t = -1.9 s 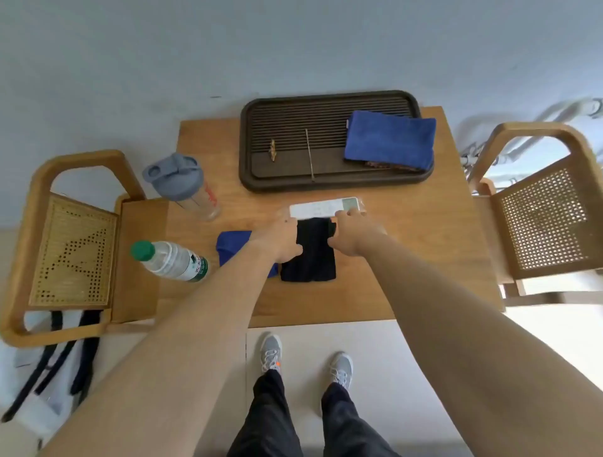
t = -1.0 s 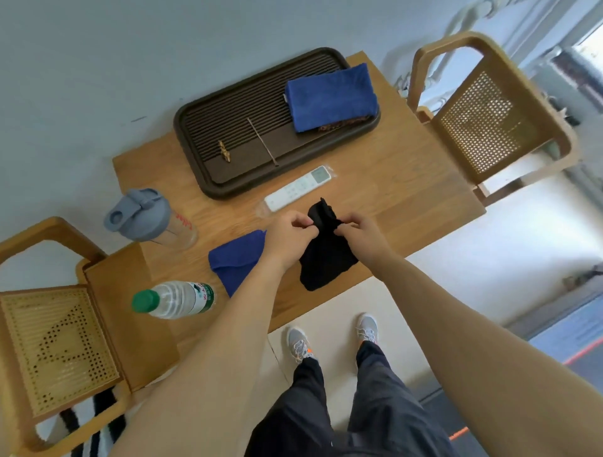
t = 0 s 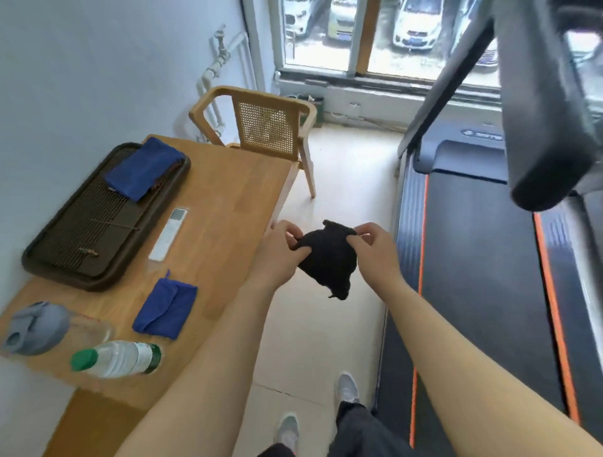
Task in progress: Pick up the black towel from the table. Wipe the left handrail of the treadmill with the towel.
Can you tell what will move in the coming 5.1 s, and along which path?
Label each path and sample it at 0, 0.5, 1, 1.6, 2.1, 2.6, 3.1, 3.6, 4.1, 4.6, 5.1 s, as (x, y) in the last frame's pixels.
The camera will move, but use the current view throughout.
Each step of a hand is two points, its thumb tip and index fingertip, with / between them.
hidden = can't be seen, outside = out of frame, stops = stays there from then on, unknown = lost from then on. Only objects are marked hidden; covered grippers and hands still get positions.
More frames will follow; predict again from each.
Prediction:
black towel: (331, 256) (466, 392) outside outside outside (564, 102) (567, 121) (542, 84) (565, 130) (554, 150) (560, 123)
left hand: (308, 246)/(302, 238) (473, 351)/(463, 347) outside outside outside (518, 63)/(500, 80) (572, 70)/(537, 105) (562, 36)/(548, 64) (554, 129)/(544, 130) (530, 145)/(552, 143) (560, 110)/(569, 113)
right hand: (351, 236)/(348, 235) (527, 360)/(510, 375) outside outside outside (586, 3)/(560, 21) (592, 82)/(544, 125) (557, 51)/(537, 79) (594, 125)/(572, 124) (554, 174)/(561, 173) (574, 106)/(547, 116)

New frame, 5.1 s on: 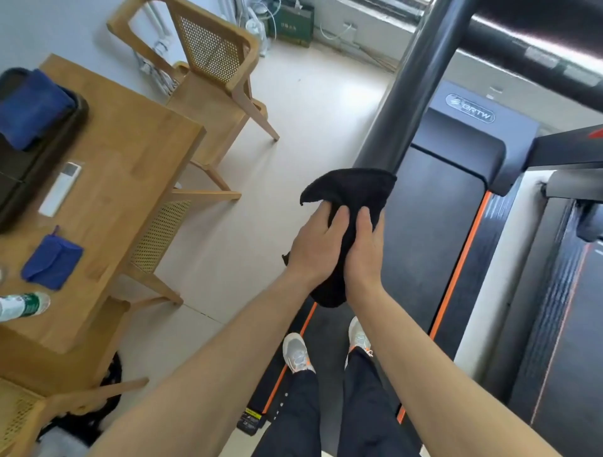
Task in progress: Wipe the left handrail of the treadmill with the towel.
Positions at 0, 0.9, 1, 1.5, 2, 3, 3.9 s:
black towel: (347, 217) (395, 126) (378, 161) (396, 104) outside outside outside
left hand: (342, 208)/(352, 212) (421, 91)/(401, 114) (407, 119)/(389, 145) (400, 78)/(391, 103) outside outside outside
right hand: (361, 206)/(366, 192) (431, 82)/(418, 95) (411, 125)/(406, 129) (415, 76)/(450, 65) outside outside outside

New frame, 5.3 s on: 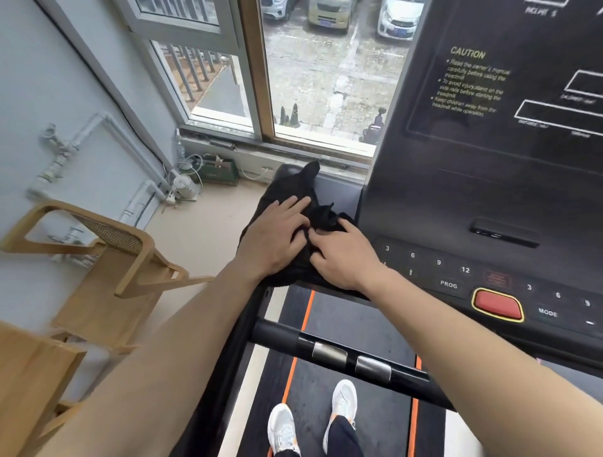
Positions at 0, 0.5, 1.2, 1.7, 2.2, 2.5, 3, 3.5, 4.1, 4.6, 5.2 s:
black towel: (301, 226) (304, 231) (301, 218) (314, 212) (297, 222) (306, 221) (294, 223) (300, 221) (297, 239) (305, 213) (301, 217)
left hand: (300, 233)/(305, 229) (296, 237)/(299, 223) (304, 224)/(286, 177) (315, 213)/(312, 164) (301, 229)/(274, 183) (314, 216)/(292, 174) (302, 247)/(305, 236) (322, 243)/(326, 229) (306, 261)/(309, 247) (332, 223)/(327, 193) (316, 233)/(311, 204)
right hand: (315, 250)/(310, 241) (324, 249)/(324, 226) (310, 221)/(319, 165) (341, 216)/(347, 181) (319, 208)/(308, 168) (344, 217)/(341, 201) (317, 246)/(315, 246) (337, 247)/(343, 238) (336, 271)/(331, 257) (317, 271)/(342, 236) (309, 277)/(331, 241)

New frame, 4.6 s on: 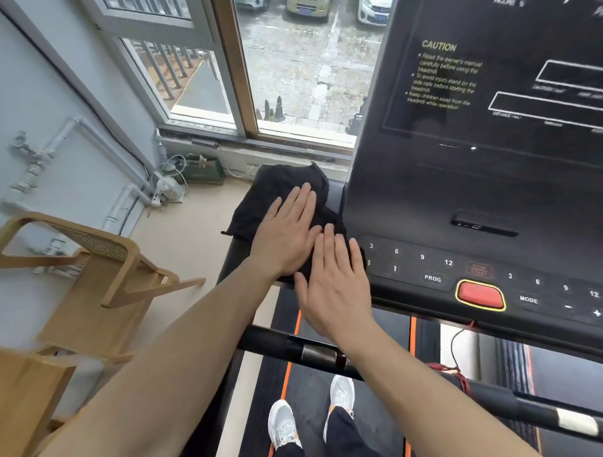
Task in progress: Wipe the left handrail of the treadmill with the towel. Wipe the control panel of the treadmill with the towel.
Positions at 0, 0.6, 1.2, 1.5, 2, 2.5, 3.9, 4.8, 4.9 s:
black towel: (287, 215) (283, 220) (270, 256) (304, 268) (388, 258) (388, 216) (406, 228) (405, 255) (437, 262)
left hand: (315, 223)/(309, 193) (300, 235)/(293, 205) (309, 292)/(304, 257) (325, 290)/(334, 262) (376, 260)/(365, 231) (386, 219)/(374, 181) (402, 249)/(384, 210) (398, 270)/(386, 234) (429, 279)/(416, 242)
right hand: (302, 273)/(326, 236) (294, 280)/(315, 242) (306, 337)/(324, 294) (356, 327)/(361, 297) (449, 272)/(453, 249) (391, 237)/(393, 201) (413, 251)/(406, 214) (415, 278)/(410, 241) (447, 287)/(442, 248)

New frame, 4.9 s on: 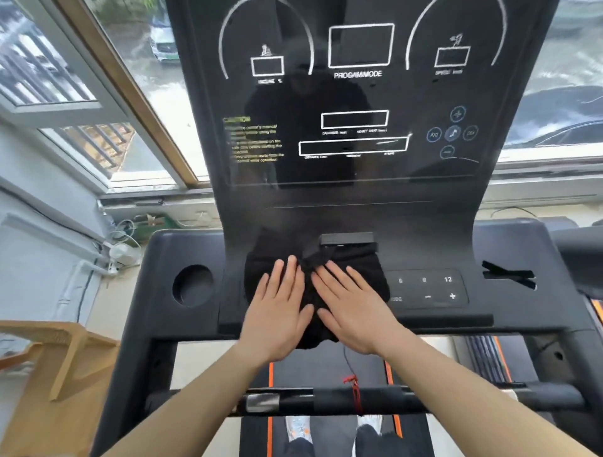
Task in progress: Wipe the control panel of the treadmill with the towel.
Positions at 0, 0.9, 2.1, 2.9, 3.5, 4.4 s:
black towel: (313, 285) (409, 255) (444, 262) (515, 239) (520, 256) (521, 278)
left hand: (308, 303)/(296, 271) (403, 270)/(393, 236) (442, 267)/(432, 231) (526, 244)/(514, 217) (539, 268)/(527, 238) (524, 307)/(492, 269)
right hand: (320, 308)/(316, 271) (423, 265)/(416, 239) (447, 266)/(447, 235) (525, 240)/(530, 218) (547, 263)/(549, 240) (526, 292)/(511, 265)

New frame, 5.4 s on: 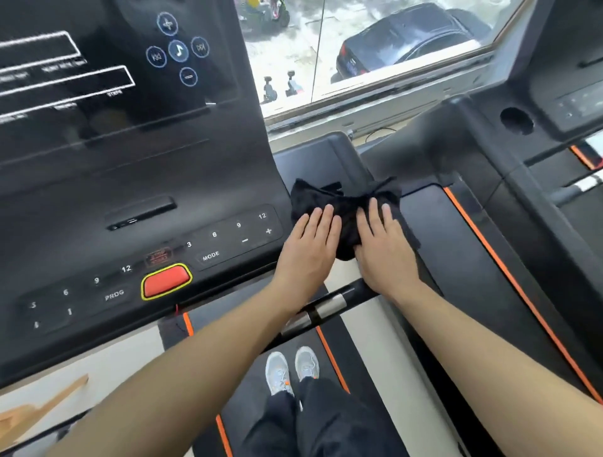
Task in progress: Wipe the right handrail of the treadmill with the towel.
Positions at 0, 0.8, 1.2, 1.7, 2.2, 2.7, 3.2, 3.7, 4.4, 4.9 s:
black towel: (345, 215) (258, 287) (321, 254) (220, 292) (172, 322) (215, 305) (190, 328) (161, 334) (177, 325) (108, 363)
left hand: (324, 242)/(332, 216) (252, 301)/(267, 288) (318, 269)/(328, 258) (225, 306)/(230, 294) (172, 345)/(178, 329) (179, 333)/(181, 327) (178, 326)/(178, 341) (151, 325)/(149, 328) (154, 327)/(178, 326) (99, 362)/(103, 352)
right hand: (360, 248)/(364, 212) (293, 234)/(263, 251) (357, 207)/(330, 214) (261, 241)/(238, 252) (189, 275)/(172, 296) (228, 306)/(235, 292) (181, 323)/(175, 317) (163, 356)/(150, 363) (115, 366)/(147, 341) (107, 363)/(114, 351)

